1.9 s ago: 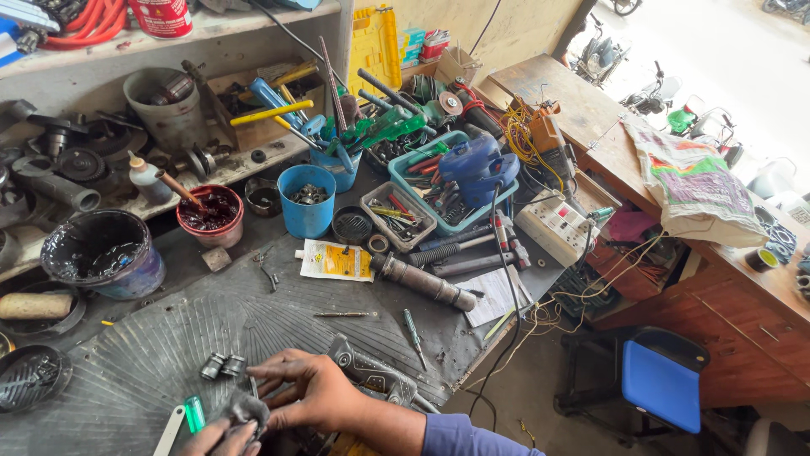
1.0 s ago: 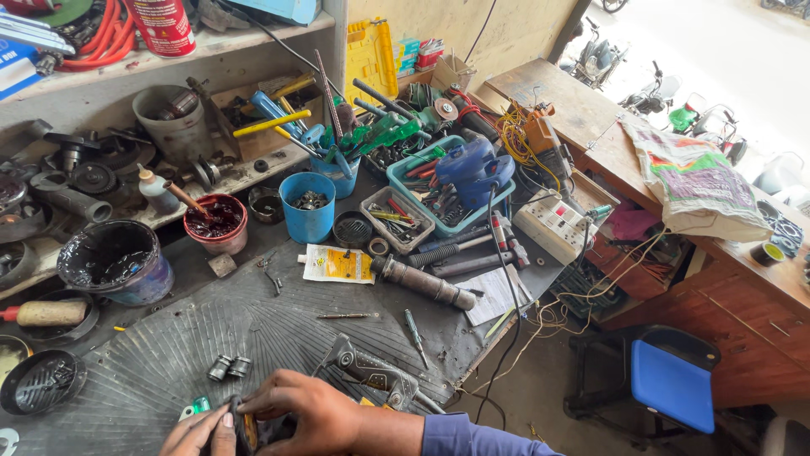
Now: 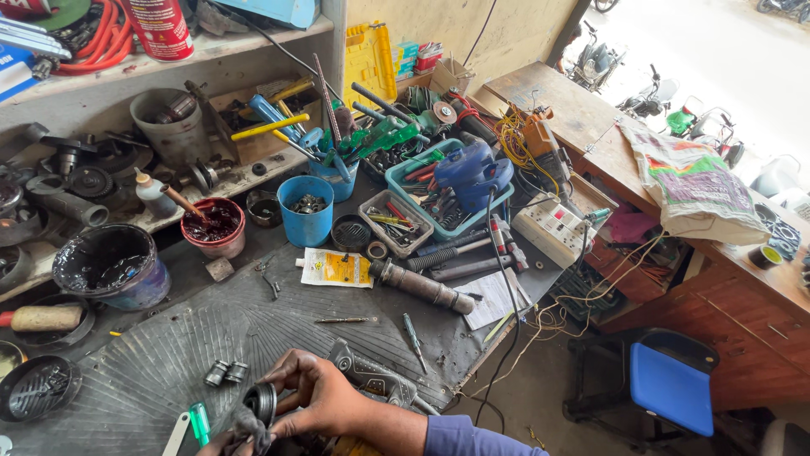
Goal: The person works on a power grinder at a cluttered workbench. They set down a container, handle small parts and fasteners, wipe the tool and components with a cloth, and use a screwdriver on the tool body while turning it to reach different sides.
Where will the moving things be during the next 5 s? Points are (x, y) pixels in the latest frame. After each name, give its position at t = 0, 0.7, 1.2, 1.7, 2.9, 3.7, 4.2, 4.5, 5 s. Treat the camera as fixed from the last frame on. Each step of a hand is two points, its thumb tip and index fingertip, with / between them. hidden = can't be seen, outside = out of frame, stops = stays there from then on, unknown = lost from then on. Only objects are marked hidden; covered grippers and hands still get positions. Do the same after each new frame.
black round cap part: (259, 403) (244, 432) (258, 406) (257, 396) (147, 416) stops
dark dirty rag: (247, 428) (184, 445) outside outside outside outside outside stops
yellow and black power tool: (354, 437) (354, 437) (354, 437) (354, 437) (354, 437) (343, 425) (337, 428) (340, 421) (333, 409)
left hand: (253, 420)/(243, 409) (256, 399)/(240, 390) outside outside outside outside outside outside outside
right hand: (277, 430)/(277, 380) (269, 450)/(264, 419) (261, 439)/(256, 381) (267, 419)/(265, 373) (165, 436)/(161, 387) outside/(340, 442) outside/(342, 432) (370, 395)/(360, 362) (341, 375)/(343, 327)

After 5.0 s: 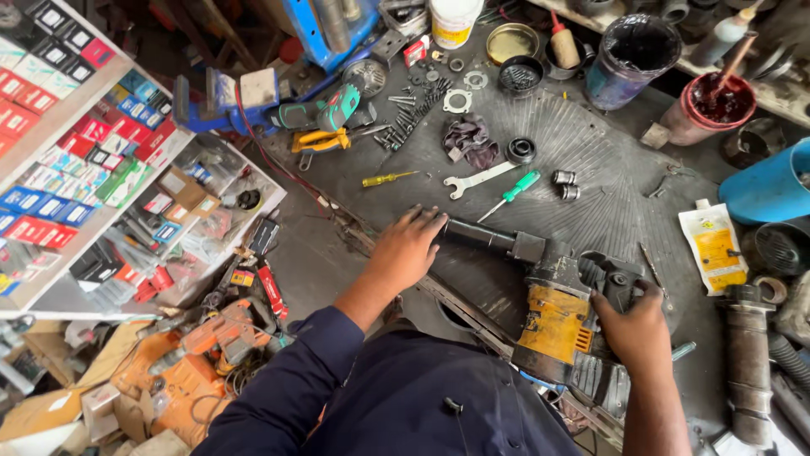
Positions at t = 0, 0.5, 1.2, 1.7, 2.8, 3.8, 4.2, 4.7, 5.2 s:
dark dirty rag: (471, 139) (471, 139) (471, 139) (471, 139) (471, 139) (515, 336) (628, 438) outside outside
yellow and black power tool: (557, 298) (561, 312) (570, 314) (562, 299) (565, 322) (571, 303) (571, 303) (580, 313) (582, 317)
left hand: (435, 248)/(443, 214) (436, 227)/(443, 218) (427, 236)/(442, 218) (403, 240)/(430, 212) (451, 174)/(459, 157) (501, 250)/(513, 301) (515, 253)/(522, 280) (552, 325)/(555, 323) (559, 368)/(577, 348)
right hand: (595, 296)/(645, 287) (596, 298)/(640, 307) (605, 298)/(655, 314) (598, 283)/(637, 298) (589, 298)/(645, 309) (511, 347)/(536, 329) outside/(660, 439) outside outside

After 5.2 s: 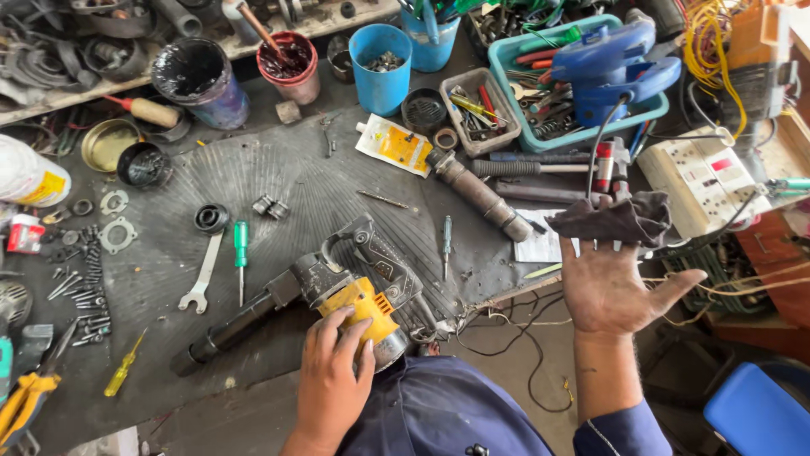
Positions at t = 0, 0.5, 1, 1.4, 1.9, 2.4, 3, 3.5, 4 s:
dark dirty rag: (613, 220) (630, 240) (553, 320) hidden hidden hidden outside outside (791, 443)
left hand: (371, 345)/(364, 319) (391, 372)/(379, 313) (390, 374)/(384, 322) (389, 373)/(381, 326) (386, 376)/(380, 331) (380, 379)/(374, 337) (381, 374)/(375, 334) (473, 341)/(456, 299) (748, 366)/(729, 325)
right hand: (710, 279)/(633, 200) (722, 295)/(648, 225) (563, 334)/(551, 319) (671, 407)/(681, 403) (585, 424)/(583, 406) outside outside outside (790, 421)/(784, 419)

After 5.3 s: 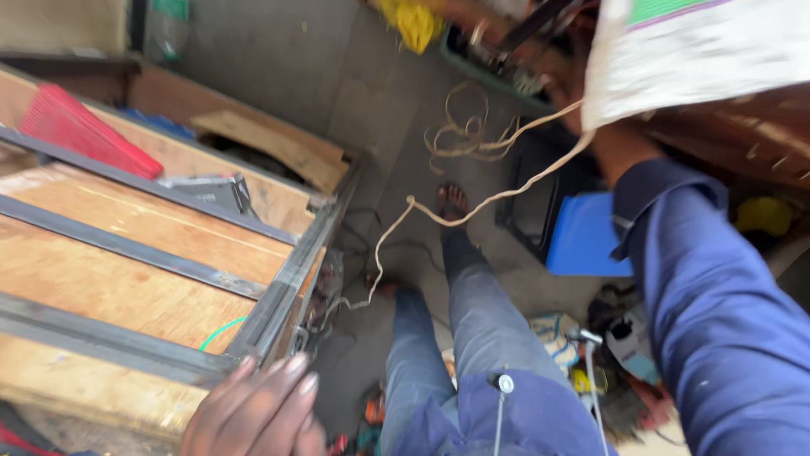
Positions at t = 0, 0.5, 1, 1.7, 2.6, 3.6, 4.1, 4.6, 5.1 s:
grey-white patterned rag bundle: hidden hidden (513, 9) (518, 299) (524, 370) (499, 354) (506, 366) (508, 372) (498, 339)
left hand: (302, 403)/(303, 377) (310, 423)/(309, 405) (317, 423)/(315, 405) (503, 385)/(499, 334) (572, 365)/(560, 361) (530, 358)/(515, 338) (525, 335)/(522, 338) (539, 365)/(537, 355) (507, 335)/(512, 322)

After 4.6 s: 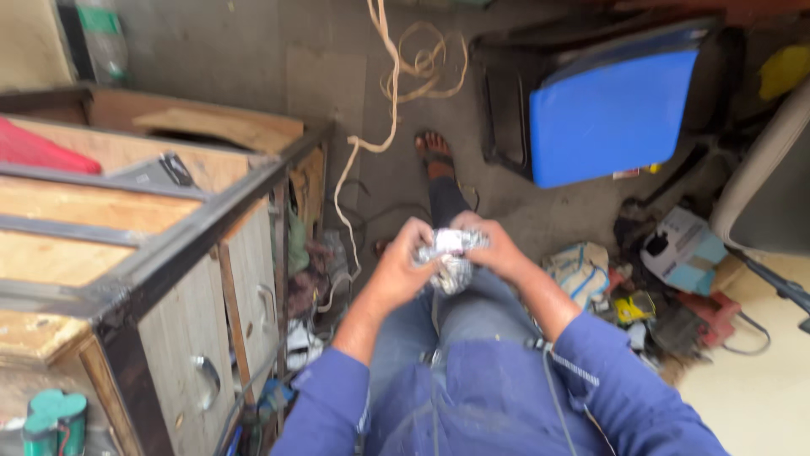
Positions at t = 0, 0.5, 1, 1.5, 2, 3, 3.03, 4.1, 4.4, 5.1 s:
grey-white patterned rag bundle: (449, 255) (437, 226) (427, 197) (398, 122) (250, 95) hidden hidden hidden hidden hidden
pink cloth: hidden hidden hidden (386, 304) (322, 320) outside outside outside outside outside
left hand: (471, 231)/(462, 216) (434, 210)/(434, 193) (432, 191)/(421, 173) (316, 169)/(316, 164) (365, 248)/(364, 246) outside outside outside outside outside
right hand: (438, 250)/(428, 234) (443, 216)/(417, 193) (450, 156)/(396, 162) (379, 93)/(364, 96) (193, 95)/(215, 111) outside outside outside outside outside

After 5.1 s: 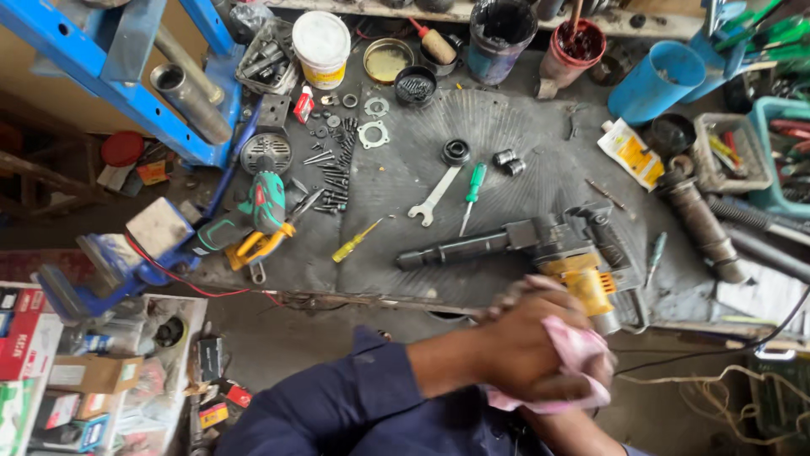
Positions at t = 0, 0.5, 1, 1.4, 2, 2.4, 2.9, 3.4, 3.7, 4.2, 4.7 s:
yellow and black power tool: (567, 260) (567, 260) (567, 260) (567, 260) (567, 260) (553, 274) (546, 256) (554, 255) (562, 255) (568, 275) (551, 272)
pink cloth: (570, 364) (536, 266) (526, 302) (500, 341) (480, 241) (413, 246) (389, 210) (431, 216) stops
left hand: (596, 361)/(602, 328) (524, 293)/(556, 285) (515, 354)/(545, 314) (495, 328)/(496, 321) (461, 266)/(495, 241) (424, 223)/(424, 226) (396, 208)/(388, 191) (368, 214)/(359, 204) (280, 244)/(275, 235) (386, 245)/(390, 235) (456, 255)/(463, 249)
right hand: (580, 321)/(531, 294) (551, 333)/(611, 310) (547, 297)/(523, 305) (535, 343)/(457, 318) (628, 308)/(647, 294) (600, 263)/(618, 243) (561, 231)/(590, 221) (564, 229)/(594, 227) (567, 230)/(602, 217) (568, 237)/(605, 233) (565, 241)/(599, 226)

